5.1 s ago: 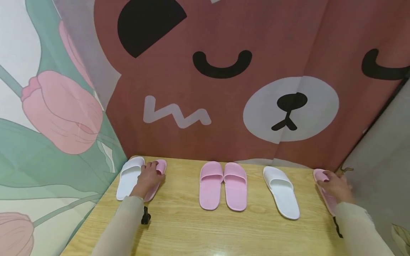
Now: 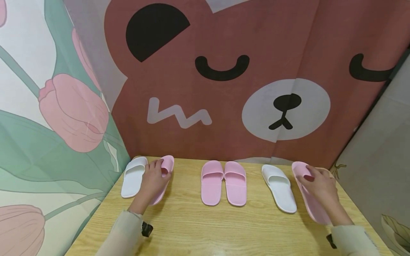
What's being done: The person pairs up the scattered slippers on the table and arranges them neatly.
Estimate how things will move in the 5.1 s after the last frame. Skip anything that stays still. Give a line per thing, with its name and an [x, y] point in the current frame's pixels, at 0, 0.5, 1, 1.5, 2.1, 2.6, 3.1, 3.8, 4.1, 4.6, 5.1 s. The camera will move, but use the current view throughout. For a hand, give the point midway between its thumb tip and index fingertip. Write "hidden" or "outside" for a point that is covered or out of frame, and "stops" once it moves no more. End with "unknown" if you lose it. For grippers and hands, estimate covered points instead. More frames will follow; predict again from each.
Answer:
pink slipper: [312, 193] [308, 192] [303, 192] [297, 192] [288, 191] [280, 190] [271, 189] [258, 188] [254, 188] [244, 187] [237, 186]
right hand: [305, 171] [301, 170] [297, 170] [291, 169] [281, 170] [274, 170] [265, 168] [253, 168] [248, 168] [239, 167] [231, 166]

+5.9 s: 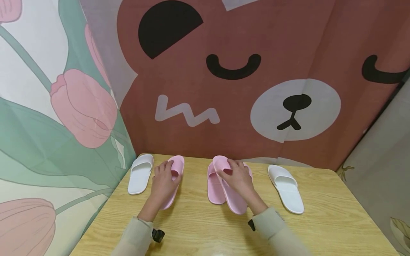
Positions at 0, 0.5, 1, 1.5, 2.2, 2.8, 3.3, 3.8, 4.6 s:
pink slipper: [230, 185] [223, 186] [216, 185] [208, 184] [201, 181] [197, 178] stops
right hand: [224, 166] [218, 166] [211, 166] [203, 164] [198, 162] [195, 160] [195, 161] stops

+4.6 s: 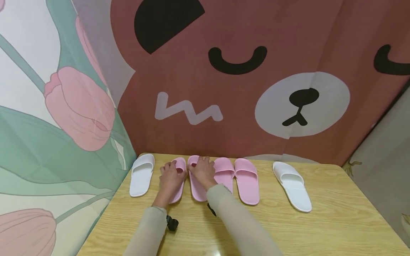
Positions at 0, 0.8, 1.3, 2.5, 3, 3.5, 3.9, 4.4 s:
left hand: [182, 166] [183, 165] [183, 165] [182, 167] [182, 167] [183, 164] [177, 164] [169, 164]
right hand: [196, 164] [195, 165] [195, 165] [194, 167] [194, 167] [197, 168] [204, 166] [208, 165]

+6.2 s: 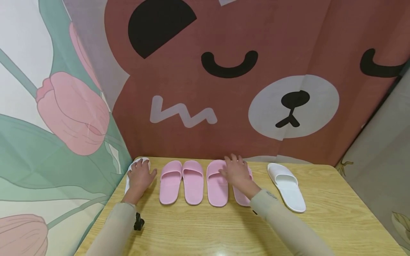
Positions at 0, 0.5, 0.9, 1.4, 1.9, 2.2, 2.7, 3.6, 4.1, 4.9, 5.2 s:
right hand: [224, 163] [230, 162] [236, 163] [245, 163] [254, 162] [260, 163] [266, 164] [276, 167] [275, 168] stops

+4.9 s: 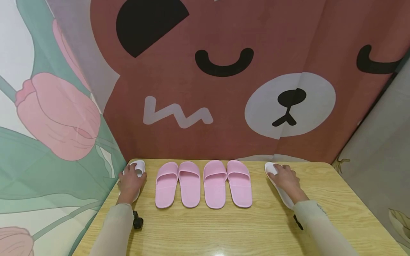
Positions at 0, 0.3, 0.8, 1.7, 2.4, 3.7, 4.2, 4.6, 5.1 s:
white slipper: [132, 181] [132, 181] [132, 181] [132, 181] [132, 182] [136, 182] [138, 183] [141, 183] [147, 182]
left hand: [141, 169] [141, 169] [140, 169] [140, 168] [138, 169] [142, 168] [144, 169] [146, 168] [152, 167]

